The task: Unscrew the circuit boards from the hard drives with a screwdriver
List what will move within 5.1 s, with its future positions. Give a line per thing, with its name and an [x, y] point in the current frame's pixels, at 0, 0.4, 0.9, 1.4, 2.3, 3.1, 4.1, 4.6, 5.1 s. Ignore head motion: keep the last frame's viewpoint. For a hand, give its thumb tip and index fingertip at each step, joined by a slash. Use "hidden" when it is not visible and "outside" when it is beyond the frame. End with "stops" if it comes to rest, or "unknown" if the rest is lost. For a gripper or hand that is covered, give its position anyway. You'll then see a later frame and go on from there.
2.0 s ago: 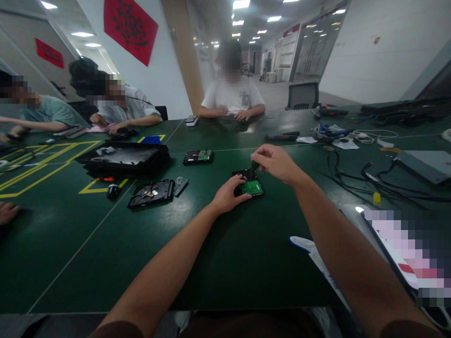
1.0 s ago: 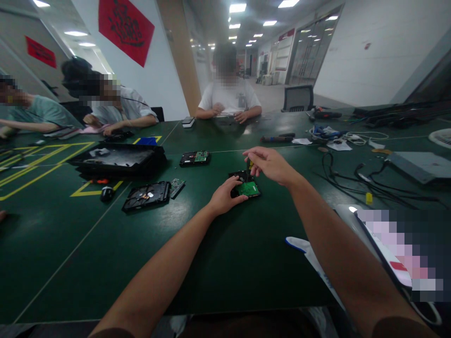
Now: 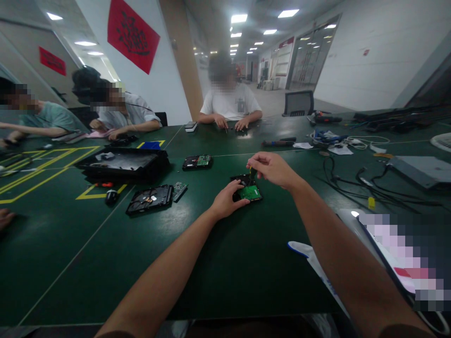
yellow and black screwdriver: [252, 173] [252, 172] [252, 170] [252, 170] [256, 165] [411, 189] [369, 135] [255, 170] [253, 174]
black hard drive with green circuit board: [247, 189] [247, 189] [247, 188] [247, 189] [247, 189] [247, 189] [242, 191] [230, 198] [228, 199]
left hand: [248, 201]/[246, 187] [249, 201]/[245, 187] [249, 201]/[246, 187] [249, 201]/[246, 187] [249, 202]/[246, 187] [248, 202]/[246, 187] [244, 205]/[240, 189] [233, 213]/[227, 195] [233, 213]/[224, 196]
right hand: [248, 161]/[248, 166] [248, 161]/[251, 164] [249, 158]/[247, 161] [248, 159]/[246, 162] [249, 170]/[251, 163] [333, 163]/[317, 166] [341, 116]/[340, 135] [251, 173]/[252, 170] [240, 174]/[241, 173]

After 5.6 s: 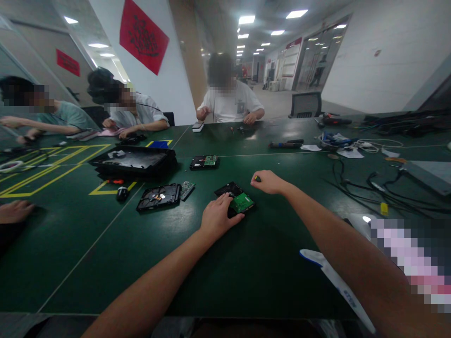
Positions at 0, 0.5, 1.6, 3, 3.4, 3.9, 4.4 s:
yellow and black screwdriver: [258, 179] [268, 186] [278, 188] [276, 188] [274, 187] [274, 191] [273, 192]
black hard drive with green circuit board: [236, 199] [241, 197] [250, 191] [252, 201] stops
left hand: [242, 214]/[235, 198] [246, 213]/[239, 197] [261, 200]/[248, 184] [259, 221]/[260, 195] [261, 212]/[256, 195] stops
right hand: [252, 182]/[253, 183] [262, 190]/[261, 190] [273, 188]/[273, 188] [271, 189]/[271, 189] [268, 187]/[268, 188] [262, 193]/[263, 194] [262, 194]/[262, 195]

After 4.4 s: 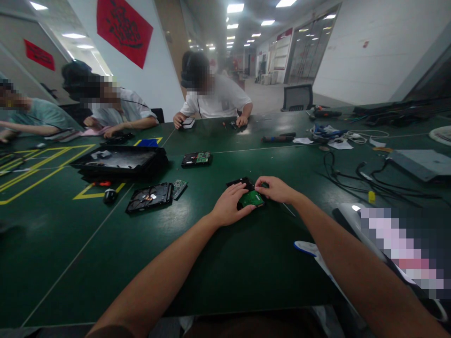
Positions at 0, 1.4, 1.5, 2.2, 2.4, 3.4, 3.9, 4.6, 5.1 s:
yellow and black screwdriver: [266, 186] [265, 186] [265, 186] [265, 186] [266, 183] [270, 164] [270, 165] [268, 166] [266, 167]
right hand: [256, 189]/[256, 190] [256, 188]/[255, 189] [256, 188]/[255, 189] [256, 188]/[255, 189] [257, 185]/[256, 185] [268, 169]/[269, 153] [267, 171]/[269, 153] [262, 170]/[269, 154] [261, 172]/[267, 155]

